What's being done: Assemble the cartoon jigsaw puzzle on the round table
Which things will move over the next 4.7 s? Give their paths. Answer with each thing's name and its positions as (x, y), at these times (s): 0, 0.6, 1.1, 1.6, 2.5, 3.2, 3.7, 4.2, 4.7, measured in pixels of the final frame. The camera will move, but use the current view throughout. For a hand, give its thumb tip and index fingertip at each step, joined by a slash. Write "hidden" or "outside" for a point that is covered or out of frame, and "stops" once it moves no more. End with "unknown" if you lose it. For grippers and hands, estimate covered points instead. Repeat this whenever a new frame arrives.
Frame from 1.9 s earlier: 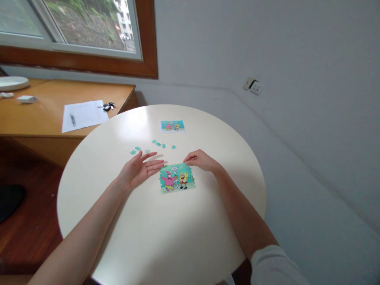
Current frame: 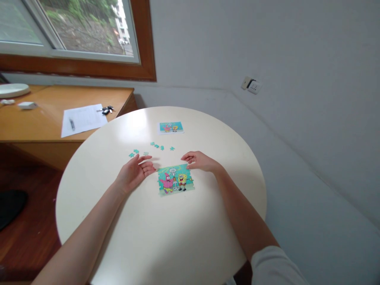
left hand: (141, 155)/(151, 158) (141, 155)/(151, 158) (141, 154)/(151, 158) (141, 154)/(151, 158) (141, 154)/(151, 158) (142, 154)/(150, 158) (124, 154)/(115, 166) (126, 155)/(123, 164) (148, 158)/(141, 147)
right hand: (186, 170)/(182, 161) (184, 168)/(182, 164) (184, 166)/(182, 165) (184, 166)/(182, 165) (184, 165)/(184, 161) (184, 162)/(183, 161) (162, 174)/(164, 159) unknown

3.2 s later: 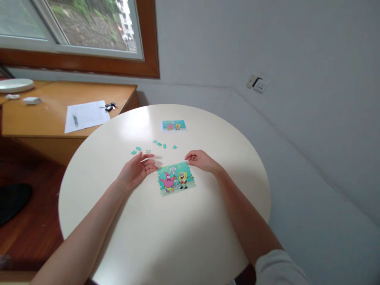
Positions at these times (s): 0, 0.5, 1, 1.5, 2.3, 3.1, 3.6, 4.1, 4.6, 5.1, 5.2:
partly assembled cartoon jigsaw puzzle: (176, 178) (174, 179) (175, 179) (175, 179) (175, 179) (175, 179) (175, 179) (175, 179) (177, 173) (184, 162) (184, 162)
teal puzzle piece: hidden hidden hidden hidden hidden hidden hidden (206, 176) (206, 179) (204, 160) (209, 161)
bunch of teal puzzle pieces: (137, 151) (137, 151) (137, 151) (141, 150) hidden hidden hidden (137, 181) (134, 190) stops
left hand: (145, 151)/(152, 156) (126, 151)/(118, 163) (128, 152)/(125, 161) (150, 155)/(143, 145) (152, 142)/(147, 135) (145, 151)/(145, 143) (142, 167)/(142, 156) (150, 189)/(146, 171) (187, 213)/(182, 187) (189, 194)/(187, 172) (179, 206)/(182, 181)
right hand: (186, 161)/(185, 160) (164, 172)/(166, 158) unknown

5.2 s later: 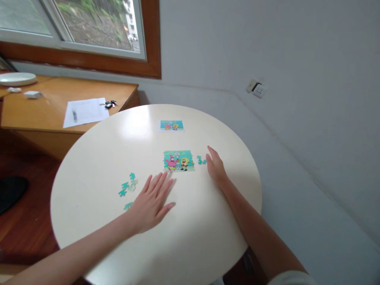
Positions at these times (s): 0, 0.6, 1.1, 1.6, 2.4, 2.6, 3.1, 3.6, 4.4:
teal puzzle piece: (200, 162) (200, 161) (201, 162) (197, 157) (194, 151) (194, 151) (196, 153) (196, 160) (196, 164)
bunch of teal puzzle pieces: (128, 186) (132, 181) (136, 171) (133, 173) stops
left hand: (171, 204)/(175, 180) (140, 188)/(132, 166) (138, 175)/(135, 161) (148, 196)/(151, 180) (164, 172)/(169, 165) (163, 170)/(167, 163) (166, 176)/(172, 168) (171, 185)/(175, 172) (171, 185)/(175, 173)
right hand: (208, 155)/(205, 147) (199, 162)/(200, 159) (200, 162)/(199, 161) (199, 158)/(195, 155) (192, 152)/(193, 147) (193, 152)/(192, 148) (194, 153)/(192, 151) (195, 157)/(195, 157) (196, 161)/(197, 163)

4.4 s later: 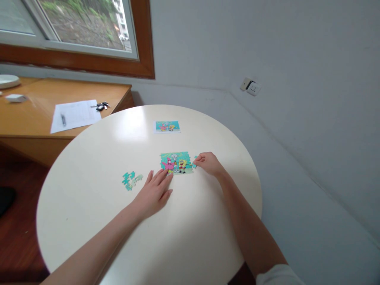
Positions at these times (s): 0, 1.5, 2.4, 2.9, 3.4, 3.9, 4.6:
teal puzzle piece: (196, 158) (196, 158) (197, 157) (198, 155) (201, 150) (211, 145) (209, 148)
right hand: (194, 163)/(195, 164) (207, 156)/(202, 155) (196, 159)/(196, 157) (198, 157)/(197, 156) (202, 150)/(201, 149) (212, 145)/(212, 145) (212, 148)/(207, 146)

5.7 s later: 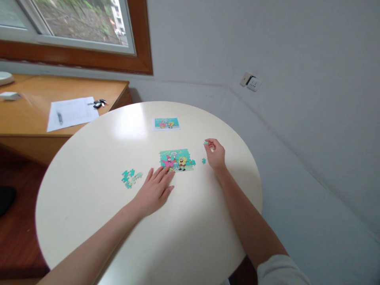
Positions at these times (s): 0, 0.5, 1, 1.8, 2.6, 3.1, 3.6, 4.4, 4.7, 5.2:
teal puzzle piece: (206, 143) (200, 151) stops
pale green puzzle piece: (140, 175) (140, 175) (139, 175) (149, 175) (164, 175) (194, 165) (198, 165) (197, 167) stops
left hand: (172, 186)/(174, 174) (133, 160)/(133, 165) (138, 176)/(139, 175) (142, 176)/(144, 177) (160, 176)/(160, 179) (161, 175)/(163, 176) (158, 175)/(161, 174) (162, 179)/(166, 177) stops
right hand: (206, 144)/(205, 141) (200, 150)/(197, 150) (200, 151)/(198, 149) (207, 147)/(202, 145) (164, 177)/(159, 176) (194, 164)/(191, 164) (196, 162)/(197, 162) (195, 166)/(197, 165) stops

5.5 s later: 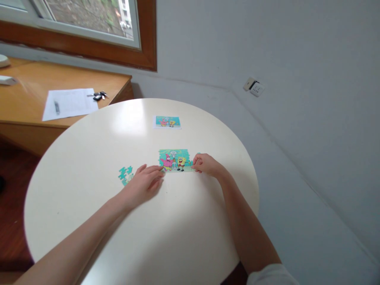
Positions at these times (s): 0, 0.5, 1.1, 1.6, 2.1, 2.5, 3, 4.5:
pale green puzzle piece: hidden hidden (130, 175) (132, 175) (141, 177) (148, 173) (155, 172) (157, 171)
left hand: (161, 181)/(165, 179) (157, 175)/(162, 174) (131, 167)/(129, 169) (128, 178)/(132, 176) (133, 181)/(137, 180) (141, 177)/(145, 178) (150, 176)/(154, 177) (154, 171)/(157, 169)
right hand: (193, 168)/(194, 166) (193, 165)/(197, 164) (189, 166)/(197, 164) (188, 166)/(197, 165) (188, 165)/(197, 164) (190, 154)/(195, 157) (177, 163)/(176, 153) (175, 164)/(175, 153)

